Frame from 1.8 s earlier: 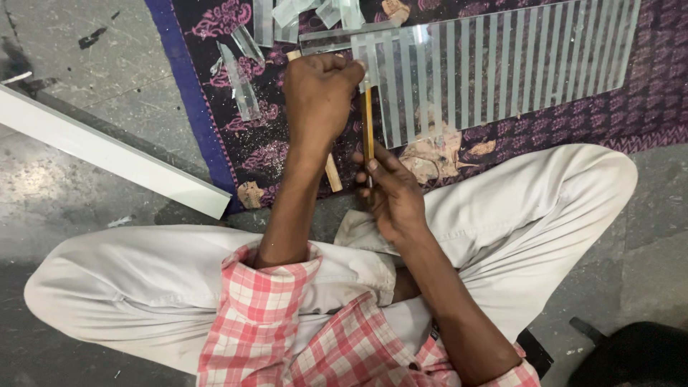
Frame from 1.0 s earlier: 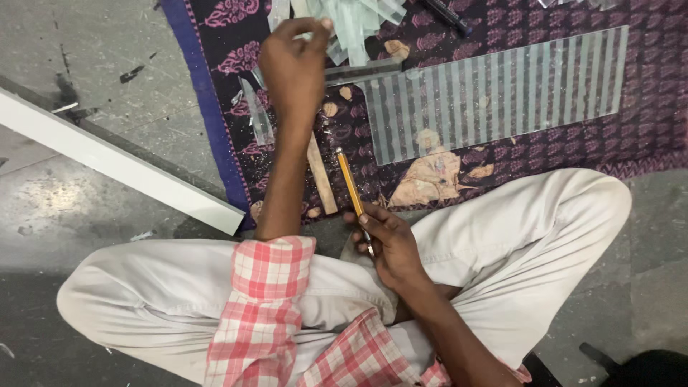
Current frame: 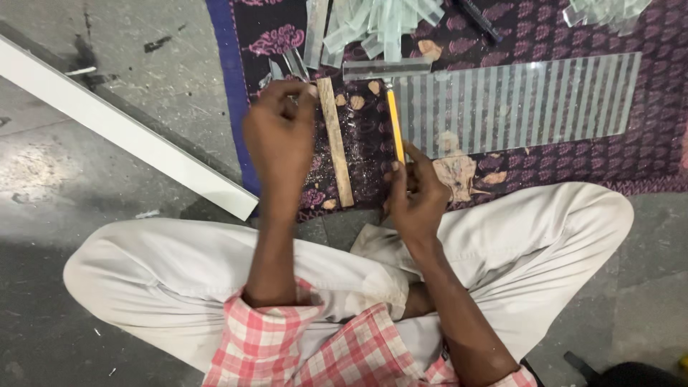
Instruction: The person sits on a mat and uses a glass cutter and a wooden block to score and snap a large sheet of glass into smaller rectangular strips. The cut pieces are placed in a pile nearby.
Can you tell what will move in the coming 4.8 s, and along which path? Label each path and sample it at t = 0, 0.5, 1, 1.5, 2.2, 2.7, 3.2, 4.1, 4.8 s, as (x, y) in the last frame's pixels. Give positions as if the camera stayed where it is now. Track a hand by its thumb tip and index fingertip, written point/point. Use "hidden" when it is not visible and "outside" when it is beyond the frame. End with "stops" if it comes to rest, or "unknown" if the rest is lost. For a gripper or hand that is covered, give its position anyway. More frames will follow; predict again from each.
yellow glass cutter: (397, 138) (457, 124) (449, 124) (441, 24) outside (470, 5) (552, 100) (548, 94) (533, 101)
wooden block: (335, 142) (335, 142) (335, 142) (335, 142) (335, 142) (335, 142) (335, 142) (335, 148) (387, 141)
left hand: (310, 99)/(307, 94) (381, 92)/(377, 74) (384, 91)/(376, 80) (377, 95)/(385, 78) (364, 79)/(359, 75) (286, 93)/(278, 74) outside (345, 162)/(323, 151) (398, 154)/(382, 139)
right hand: (397, 166)/(405, 143) (454, 155)/(457, 138) (450, 155)/(450, 139) (412, 36)/(421, 43) (400, 24)/(405, 29) (453, 32)/(461, 55) (531, 124)/(524, 134) (538, 124)/(521, 131) (524, 126)/(510, 136)

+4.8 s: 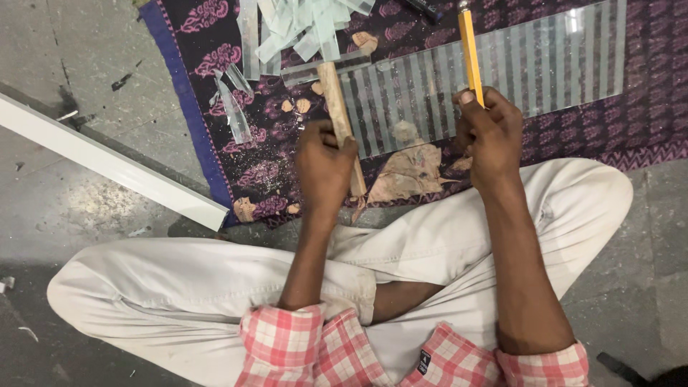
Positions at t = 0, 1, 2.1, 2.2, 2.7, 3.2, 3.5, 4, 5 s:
yellow glass cutter: (472, 65) (465, 118) (421, 115) (413, 106) (390, 112) (397, 99) (423, 97) (418, 98) (407, 99)
wooden block: (342, 129) (350, 124) (350, 121) (349, 118) (348, 117) (348, 117) (347, 119) (354, 120) (350, 116)
left hand: (351, 141)/(335, 128) (360, 168)/(339, 97) (364, 152)/(342, 86) (367, 147)/(340, 83) (365, 151)/(342, 88) (358, 147)/(343, 86) (347, 134)/(342, 88) (355, 145)/(349, 90) (365, 164)/(343, 86)
right hand: (466, 92)/(458, 105) (432, 117)/(433, 113) (392, 108)/(399, 104) (385, 97)/(386, 85) (364, 95)/(367, 85) (363, 86)/(360, 82) (381, 92)/(381, 93) (386, 103)/(393, 106) (365, 79)/(374, 78)

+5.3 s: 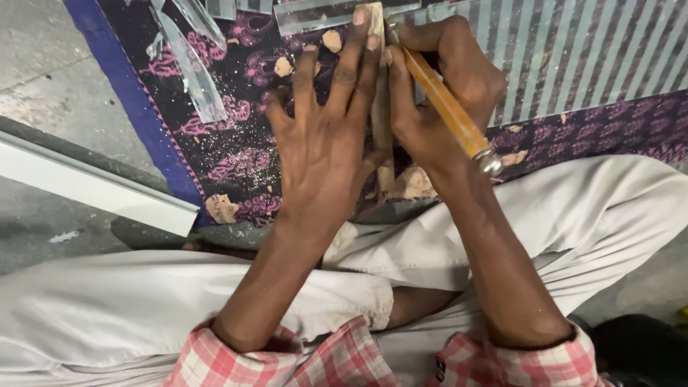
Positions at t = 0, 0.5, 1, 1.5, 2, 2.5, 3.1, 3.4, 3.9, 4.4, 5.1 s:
yellow glass cutter: (441, 99) (459, 236) (428, 211) (406, 207) (414, 187) (414, 189) (421, 219) (413, 212) (413, 214) (418, 218) (401, 230)
wooden block: (381, 101) (383, 104) (346, 121) (334, 123) stops
large striped glass sheet: (559, 56) (559, 56) (559, 56) (592, 60) (609, 64) (622, 69) (612, 66) (602, 72) (605, 76) (601, 80) (590, 80)
left hand: (380, 150)/(368, 40) (374, 157)/(364, 50) (389, 131)/(377, 137) (398, 120)/(391, 125) (410, 126)/(403, 130) (427, 132)/(418, 134) (422, 127)/(416, 134) (420, 126)/(412, 131) (422, 131)/(417, 136) (421, 130)/(417, 135) (413, 127)/(404, 137)
right hand: (396, 49)/(411, 42) (421, 195)/(433, 191) (421, 236)/(410, 240) (411, 240)/(391, 216) (417, 233)/(400, 190) (416, 229)/(400, 185) (423, 273)/(406, 228) (417, 265)/(404, 220) (419, 268)/(401, 217) (424, 270)/(404, 221) (417, 274)/(396, 239)

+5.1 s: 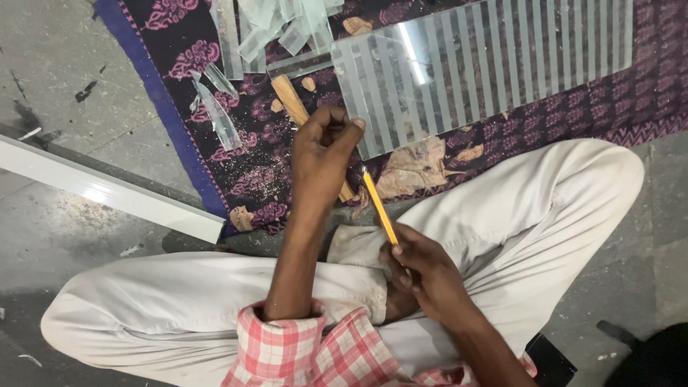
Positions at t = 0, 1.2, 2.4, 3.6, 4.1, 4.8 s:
yellow glass cutter: (383, 215) (414, 225) (398, 213) (373, 107) (366, 108) (361, 211)
large striped glass sheet: (486, 67) (462, 84) (417, 71) (427, 56) (459, 57) (483, 50)
narrow glass strip: hidden hidden hidden hidden (353, 107) (228, 202)
left hand: (359, 120)/(355, 129) (353, 121)/(355, 129) (352, 103)/(353, 118) (357, 103)/(355, 121) (349, 104)/(350, 117) (210, 204)/(235, 176)
right hand: (399, 250)/(382, 225) (435, 258)/(426, 231) (403, 244)/(396, 225) (390, 168)/(381, 155) (386, 165)/(374, 160) (379, 243)/(363, 231)

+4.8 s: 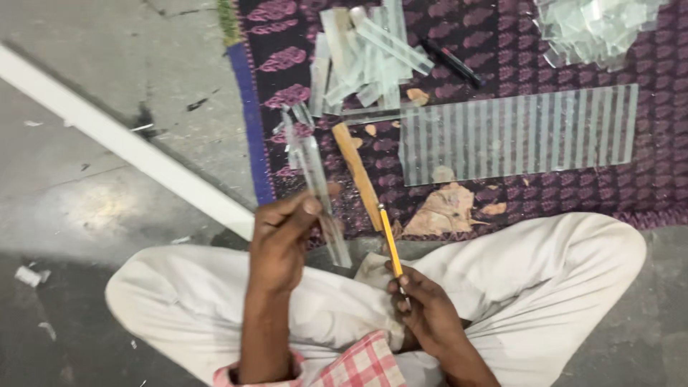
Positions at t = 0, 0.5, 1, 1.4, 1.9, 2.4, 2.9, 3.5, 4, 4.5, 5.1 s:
yellow glass cutter: (392, 249) (399, 244) (401, 243) (401, 242) (402, 241) (401, 240) (398, 239) (398, 239) (400, 239) stops
narrow glass strip: (323, 202) (342, 235) (343, 246) (343, 248) (341, 235) (316, 180) (319, 180) (322, 182) (327, 182) (313, 144) (364, 156)
left hand: (313, 199)/(330, 185) (328, 234)/(350, 217) (332, 244)/(353, 231) (332, 247)/(350, 235) (332, 234)/(352, 223) (310, 178)/(315, 170) (315, 178)/(317, 170) (320, 179)/(315, 171) (322, 179)/(321, 171) (310, 134)/(308, 131) (338, 158)/(330, 142)
right hand: (404, 281)/(389, 269) (411, 275)/(396, 262) (411, 273)/(396, 259) (411, 272)/(397, 259) (413, 271)/(397, 258) (412, 271)/(396, 258) (409, 272)/(393, 258) (410, 271)/(394, 256) (410, 270)/(394, 255) (414, 270)/(401, 258) (416, 269)/(403, 259)

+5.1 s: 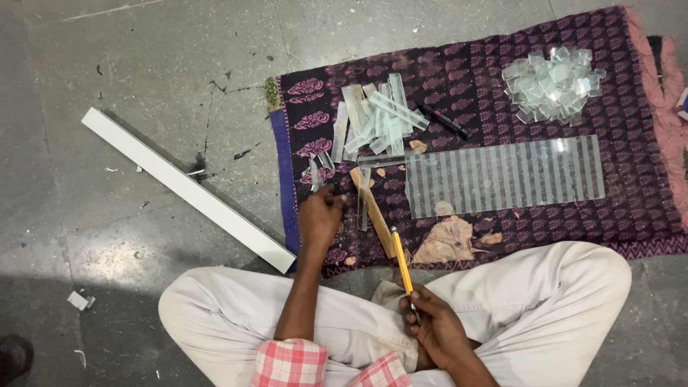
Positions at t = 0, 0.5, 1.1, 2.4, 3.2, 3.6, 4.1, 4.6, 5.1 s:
yellow glass cutter: (403, 269) (404, 265) (401, 231) (426, 209) (439, 194) (439, 192) (439, 193) (432, 201) (425, 207)
narrow glass strip: (364, 198) (363, 196) (373, 195) (348, 191) hidden hidden (318, 185) (314, 174) (314, 174)
left hand: (343, 200)/(336, 188) (361, 205)/(349, 193) (359, 205)/(346, 187) (340, 193)/(329, 175) (390, 183)/(386, 172) (396, 184)/(385, 164) (318, 191)/(296, 177) (343, 174)/(331, 205) (347, 178)/(338, 184)
right hand: (416, 295)/(404, 287) (414, 291)/(402, 282) (418, 261)/(412, 245) (440, 234)/(436, 222) (453, 218)/(442, 210) (454, 218)/(443, 210) (455, 220)/(446, 210) (448, 232)/(447, 215) (440, 238)/(439, 221)

